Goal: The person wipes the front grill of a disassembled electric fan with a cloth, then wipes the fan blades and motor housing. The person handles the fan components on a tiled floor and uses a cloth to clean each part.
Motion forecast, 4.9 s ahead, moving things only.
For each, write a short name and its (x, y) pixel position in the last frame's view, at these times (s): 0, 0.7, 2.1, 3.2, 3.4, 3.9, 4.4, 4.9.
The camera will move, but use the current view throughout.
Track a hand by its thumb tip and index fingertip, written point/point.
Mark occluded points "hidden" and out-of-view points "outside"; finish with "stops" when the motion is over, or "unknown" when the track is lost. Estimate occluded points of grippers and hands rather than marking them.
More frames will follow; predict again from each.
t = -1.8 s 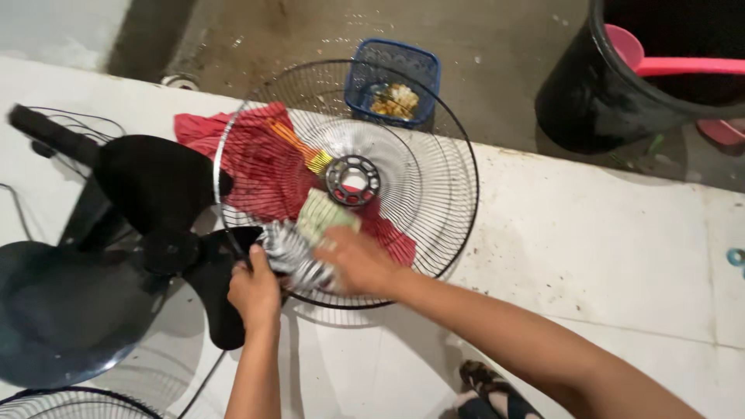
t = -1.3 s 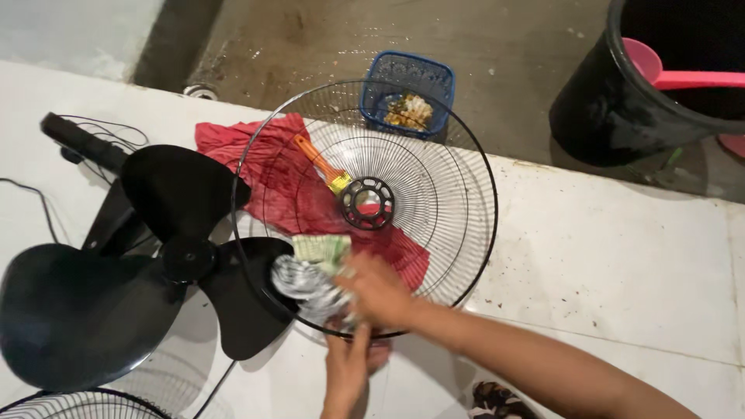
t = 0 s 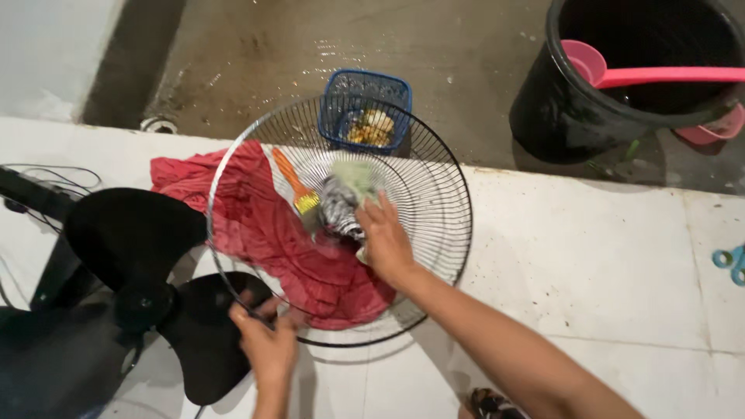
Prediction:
black wire fan grill: (341, 220) (349, 241) (295, 386) outside outside outside outside outside
checkered and pale green wiping cloth: (348, 200) (277, 279) (318, 157) (259, 281) (331, 217) (405, 130) (374, 208) (312, 207)
left hand: (284, 316)/(248, 297) (331, 350)/(294, 342) outside/(90, 312) outside/(258, 395) outside outside outside outside
right hand: (367, 243)/(352, 216) (300, 291)/(276, 277) (367, 111)/(342, 78) (280, 299)/(296, 230) (383, 220)/(398, 148) (441, 161)/(445, 118) (383, 252)/(371, 227) (351, 244)/(363, 199)

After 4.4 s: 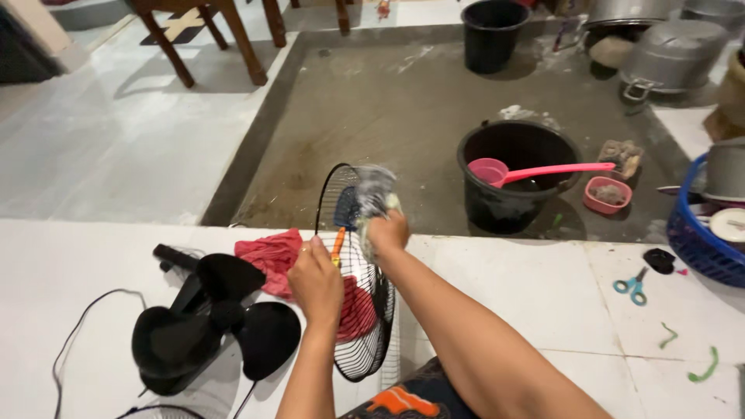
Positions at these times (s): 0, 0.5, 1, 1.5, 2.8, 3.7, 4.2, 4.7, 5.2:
black wire fan grill: (357, 274) (358, 281) (368, 278) (387, 266) (340, 252) (327, 284) (328, 281) (330, 277) (332, 273)
checkered and pale green wiping cloth: (375, 204) (352, 199) (359, 190) (352, 190) (289, 202) (312, 247) (309, 230) (336, 240) (320, 217)
left hand: (318, 238)/(324, 251) (311, 238)/(317, 250) (320, 237)/(334, 259) (330, 240)/(339, 265) (273, 245)/(291, 262) (261, 266)/(277, 286) (267, 261)/(283, 280) (274, 258)/(282, 270) (281, 261)/(293, 278)
right hand: (378, 221)/(374, 215) (365, 213)/(370, 199) (345, 197)/(358, 189) (346, 193)/(351, 185) (310, 222)/(324, 211) (328, 257)/(323, 248) (322, 236)/(321, 229) (332, 233)/(330, 238) (340, 221)/(346, 214)

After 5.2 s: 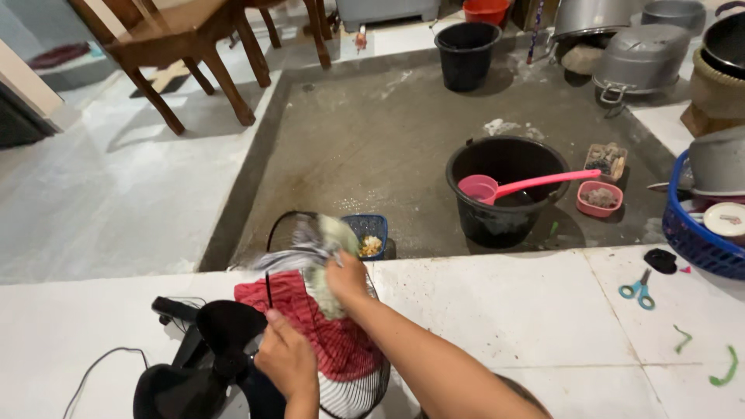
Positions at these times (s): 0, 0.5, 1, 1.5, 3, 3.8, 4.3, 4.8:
black wire fan grill: (328, 317) (319, 334) (312, 316) (300, 328) (315, 319) (321, 323) (343, 341) (327, 336)
checkered and pale green wiping cloth: (312, 256) (318, 295) (337, 274) (310, 308) (345, 280) (355, 266) (293, 248) (337, 290)
left hand: (274, 312)/(289, 326) (255, 309)/(241, 319) (268, 307)/(255, 343) (247, 318)/(234, 359) (262, 295)/(258, 331) (272, 301)/(288, 311) (294, 301)/(303, 295) (258, 292)/(274, 286)
right hand: (333, 258)/(339, 250) (314, 311)/(318, 306) (351, 260)/(352, 263) (301, 342)/(299, 334) (319, 289)/(321, 286) (343, 275)/(343, 278) (309, 254)/(315, 246) (332, 282)/(337, 288)

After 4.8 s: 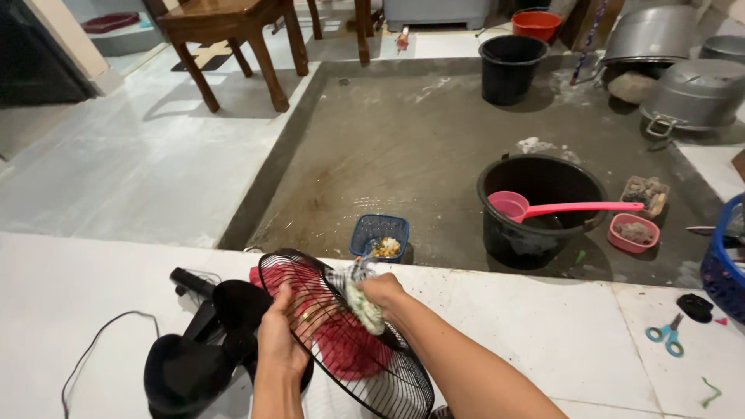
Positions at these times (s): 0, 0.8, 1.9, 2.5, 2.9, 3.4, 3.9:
black wire fan grill: (347, 338) (343, 321) (323, 321) (341, 322) (341, 326) (341, 324) (322, 321)
checkered and pale green wiping cloth: (359, 291) (359, 290) (300, 264) (259, 266) (353, 290) (351, 265) (335, 285)
left hand: (285, 282)/(300, 278) (336, 344)/(312, 296) (290, 298)/(299, 287) (334, 325)/(336, 307) (328, 339)/(314, 298) (328, 333)/(321, 301) (278, 299)/(282, 276)
right hand: (355, 282)/(359, 289) (356, 280)/(359, 276) (291, 291)/(297, 272) (290, 298)/(280, 279) (345, 272)/(349, 268) (348, 273)/(358, 264) (332, 269)/(335, 262)

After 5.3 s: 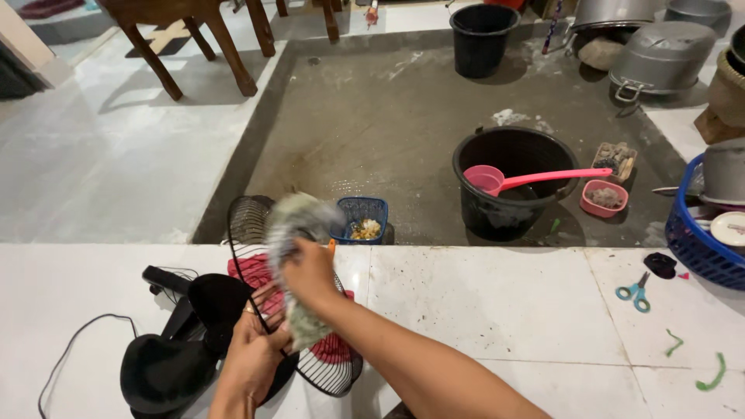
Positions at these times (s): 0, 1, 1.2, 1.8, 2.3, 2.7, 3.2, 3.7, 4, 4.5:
black wire fan grill: (293, 298) (279, 296) (282, 286) (278, 306) (277, 300) (292, 331) (277, 313) (280, 288) (297, 292) (298, 305)
checkered and pale green wiping cloth: (299, 254) (271, 262) (220, 253) (300, 284) (310, 280) (242, 250) (329, 301) (270, 234) (247, 249) (268, 246)
left hand: (291, 333)/(285, 295) (225, 281)/(245, 262) (235, 285)/(263, 276) (226, 291)/(251, 283) (241, 286)/(277, 294) (262, 280)/(283, 306) (268, 300)/(225, 259) (248, 275)/(260, 267) (271, 300)/(259, 278) (281, 319)/(261, 271)
right hand: (290, 265)/(282, 253) (265, 263)/(268, 247) (229, 278)/(223, 255) (291, 266)/(295, 264) (308, 270)/(308, 264) (264, 257)/(264, 246) (320, 279)/(322, 279) (262, 243)/(270, 224) (273, 263)/(261, 239) (270, 264)/(270, 248)

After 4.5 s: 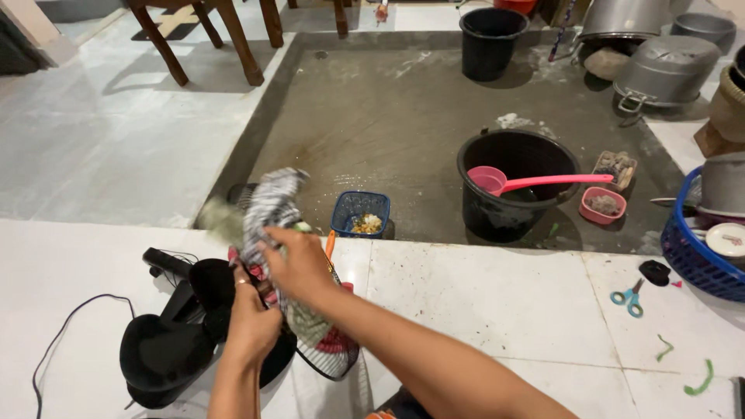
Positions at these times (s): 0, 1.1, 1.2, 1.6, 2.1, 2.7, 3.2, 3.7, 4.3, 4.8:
black wire fan grill: (297, 289) (302, 281) (293, 285) (283, 268) (276, 280) (284, 288) (284, 291) (284, 285) (284, 277) (289, 265)
checkered and pale green wiping cloth: (270, 230) (341, 290) (339, 296) (275, 218) (238, 254) (313, 274) (322, 278) (278, 226) (311, 272) (274, 252)
left hand: (281, 301)/(263, 254) (281, 270)/(269, 255) (253, 257)/(263, 261) (266, 275)/(267, 269) (201, 283)/(232, 265) (245, 280)/(268, 279) (242, 278)/(281, 289) (238, 274)/(281, 289) (248, 254)/(262, 251) (222, 267)/(261, 269)
right hand: (271, 248)/(271, 233) (332, 270)/(339, 262) (324, 275)/(331, 269) (284, 222)/(279, 203) (235, 299)/(223, 271) (309, 266)/(312, 266) (313, 265)/(313, 260) (287, 240)/(287, 232) (302, 238)/(303, 236) (259, 275)/(266, 255)

